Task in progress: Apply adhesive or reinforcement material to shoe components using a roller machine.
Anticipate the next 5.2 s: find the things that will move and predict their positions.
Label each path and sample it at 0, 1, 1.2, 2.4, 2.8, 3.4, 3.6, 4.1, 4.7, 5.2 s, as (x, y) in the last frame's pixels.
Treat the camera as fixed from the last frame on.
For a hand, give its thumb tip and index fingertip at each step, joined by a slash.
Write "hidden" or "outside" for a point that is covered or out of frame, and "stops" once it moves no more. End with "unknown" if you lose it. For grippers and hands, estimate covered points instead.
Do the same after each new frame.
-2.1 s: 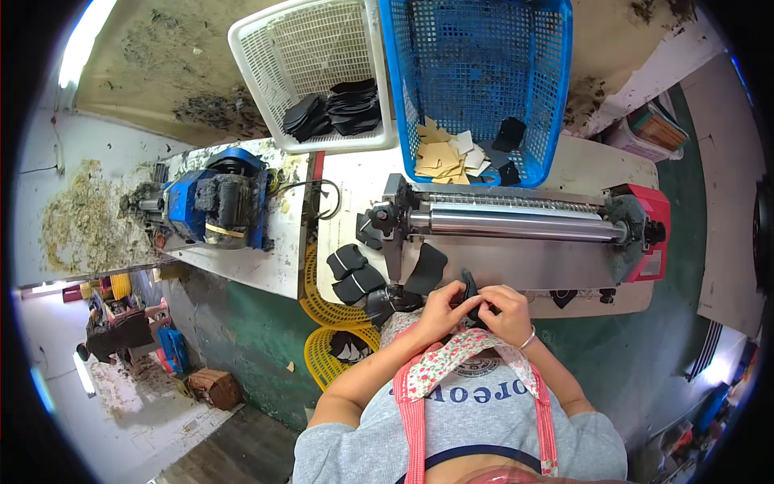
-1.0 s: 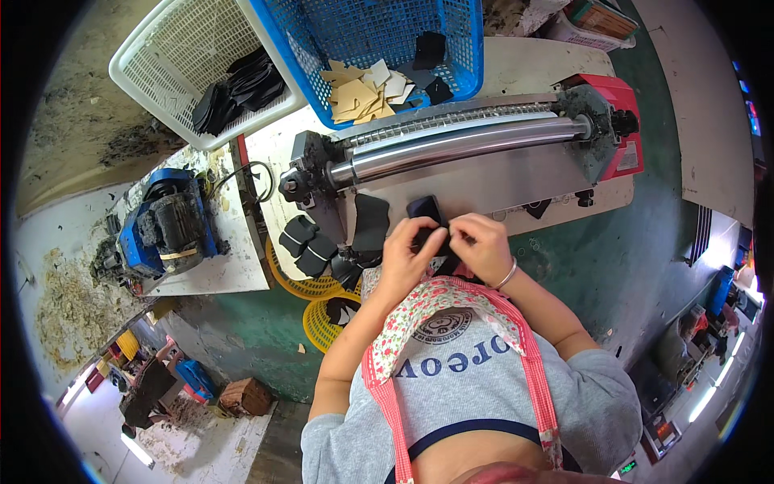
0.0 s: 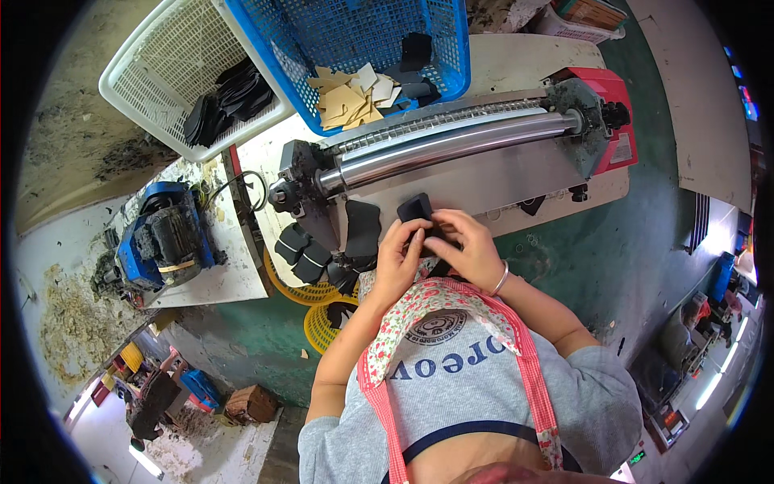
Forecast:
first stack of black fabric pieces: (418, 218) (435, 209) (420, 216) (416, 229) (428, 221) (429, 223) (423, 224) (419, 215) (409, 223) (422, 226)
black fabric piece: (447, 162) (421, 94) (421, 94) (421, 94) (421, 94) hidden hidden hidden hidden hidden
black fabric piece: hidden hidden hidden (455, 204) hidden hidden hidden (441, 122) hidden hidden
left hand: (421, 231)/(423, 226) (409, 225)/(396, 209) (410, 224)/(423, 221) (413, 237)/(409, 241) (432, 232)/(428, 219) (426, 231)/(418, 223) (427, 235)/(424, 235) (419, 227)/(417, 232) (404, 226)/(403, 232) (423, 230)/(418, 233)
right hand: (434, 241)/(437, 217) (451, 226)/(452, 210) (441, 253)/(439, 235) (470, 212)/(469, 210) (445, 225)/(441, 213) (442, 243)/(443, 223) (442, 237)/(441, 227) (448, 218)/(443, 206) (466, 193)/(454, 194) (446, 227)/(446, 221)

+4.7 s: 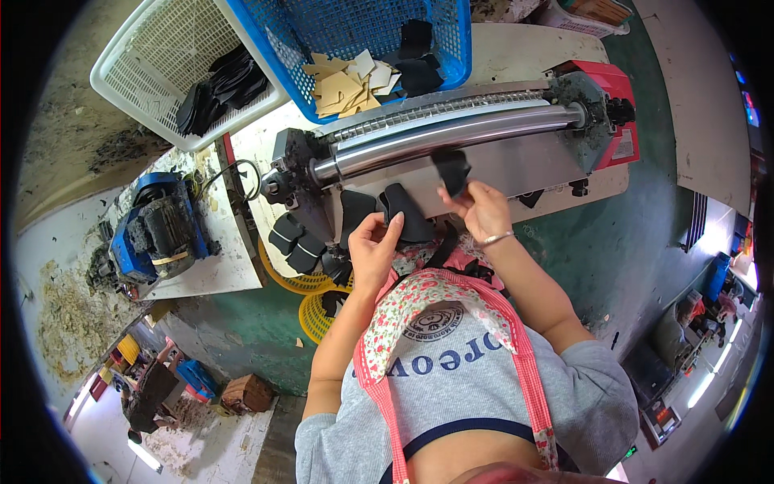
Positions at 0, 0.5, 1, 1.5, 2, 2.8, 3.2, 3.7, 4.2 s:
first stack of black fabric pieces: (405, 214) (419, 217) (416, 222) (418, 225) (417, 223) (395, 227) (419, 239) (413, 236) (432, 261)
black fabric piece: hidden hidden hidden hidden hidden (453, 168) (434, 141) (397, 95) (397, 95)
left hand: (400, 216)/(399, 223) (419, 221)/(415, 224) (424, 230)/(416, 224) (420, 235)/(417, 233) (420, 236)/(414, 235) (388, 233)/(382, 231) (416, 241)/(415, 235) (413, 247)/(402, 222) (423, 261)/(424, 261)
right hand: (464, 184)/(452, 185) (443, 218)/(444, 212) (435, 231)/(431, 219) (436, 225)/(438, 218) (441, 228)/(443, 221) (467, 178)/(457, 174) (437, 232)/(443, 220) (445, 208)/(457, 176) (444, 256)/(435, 238)

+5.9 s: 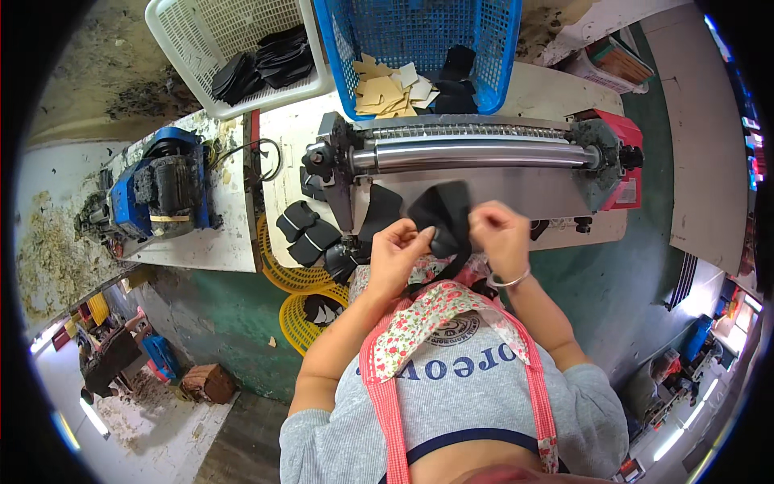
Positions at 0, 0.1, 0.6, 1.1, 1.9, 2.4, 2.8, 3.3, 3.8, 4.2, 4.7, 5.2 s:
first stack of black fabric pieces: (435, 223) (419, 218) (435, 225) (432, 216) (425, 211) (423, 216) (406, 210) (426, 213) (412, 222) (406, 234) (413, 237) (417, 230)
black fabric piece: (453, 203) (525, 191) (496, 157) (468, 127) hidden hidden hidden hidden hidden hidden hidden hidden
black fabric piece: hidden hidden hidden hidden (477, 187) (474, 163) (471, 143) (467, 119) hidden hidden hidden hidden
black fabric piece: hidden hidden hidden hidden hidden hidden hidden hidden hidden hidden (459, 200) (474, 177)
left hand: (430, 231)/(421, 240) (415, 225)/(408, 234) (437, 234)/(428, 240) (429, 220)/(422, 229) (417, 218)/(409, 223) (434, 220)/(427, 221) (411, 216)/(408, 219) (418, 222)/(415, 222) (403, 225)/(397, 232) (398, 234)/(390, 241) (402, 234)/(395, 242) (412, 229)/(403, 237)
right hand: (477, 218)/(477, 214) (521, 201)/(519, 199) (454, 237)/(456, 226) (469, 190)/(476, 183) (487, 201)/(485, 195) (445, 219)/(439, 213) (501, 189)/(501, 183) (453, 216)/(460, 203) (487, 215)/(489, 208) (466, 223)/(471, 210) (467, 236)/(467, 220) (480, 200)/(477, 194)

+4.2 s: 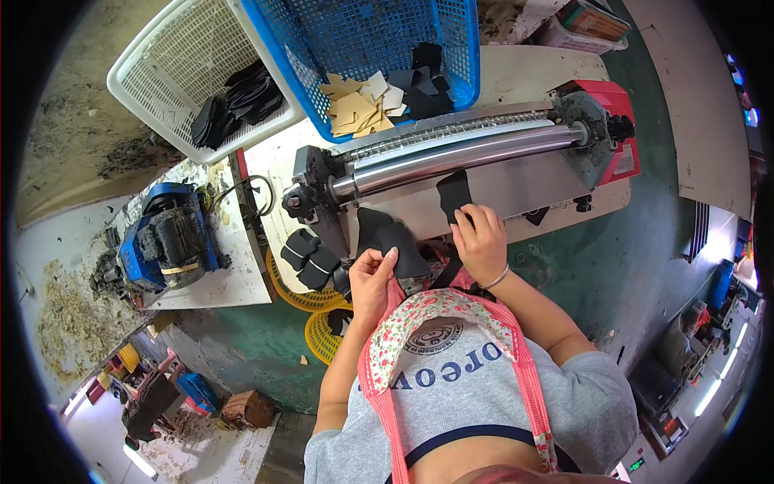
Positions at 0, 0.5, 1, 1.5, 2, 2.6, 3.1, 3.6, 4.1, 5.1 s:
first stack of black fabric pieces: (400, 250) (407, 252) (409, 245) (421, 241) (416, 244) (421, 233) (411, 244) hidden hidden hidden
second stack of black fabric pieces: (371, 226) (371, 226) (371, 226) (371, 226) (371, 226) (371, 226) (371, 226) (387, 234) (412, 240) (424, 251)
black fabric piece: hidden (445, 209) (456, 182) hidden hidden (432, 130) hidden hidden hidden hidden
left hand: (392, 252)/(386, 260) (396, 251)/(391, 260) (404, 245)/(397, 255) (418, 251)/(416, 250) (422, 248)/(417, 248) (426, 240)/(422, 241) (414, 242)/(395, 222) (399, 263)/(381, 236) (426, 250)/(418, 246) (430, 254)/(429, 259)
right hand: (459, 227)/(462, 214) (463, 240)/(459, 225) (468, 203)/(465, 196) (442, 251)/(439, 245) (438, 250)/(435, 243) (449, 234)/(444, 222) (460, 213)/(452, 198) (447, 222)/(443, 203) (435, 269)/(431, 248) (447, 253)/(445, 243)

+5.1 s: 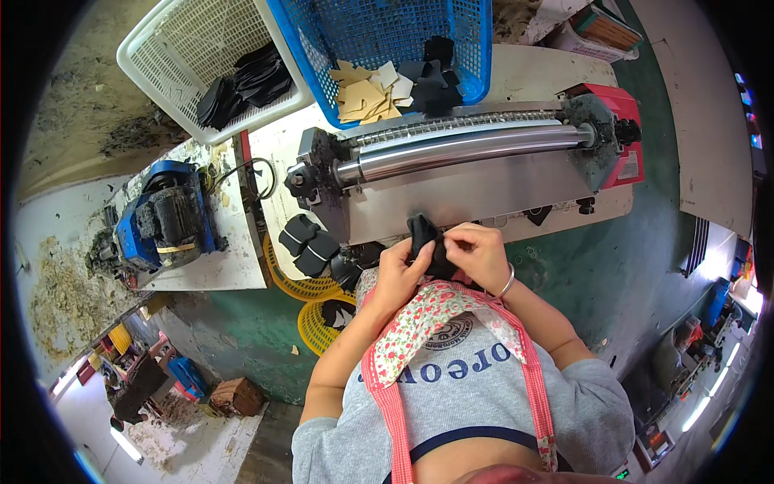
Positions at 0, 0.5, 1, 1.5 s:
second stack of black fabric pieces: (426, 240) (398, 235) (430, 236) (401, 242)
left hand: (432, 244)/(430, 249) (398, 237)/(409, 234) (430, 237)/(434, 243) (402, 240)/(413, 244)
right hand: (449, 243)/(447, 234) (469, 204)/(458, 207) (452, 239)/(449, 229) (490, 184)/(478, 178)

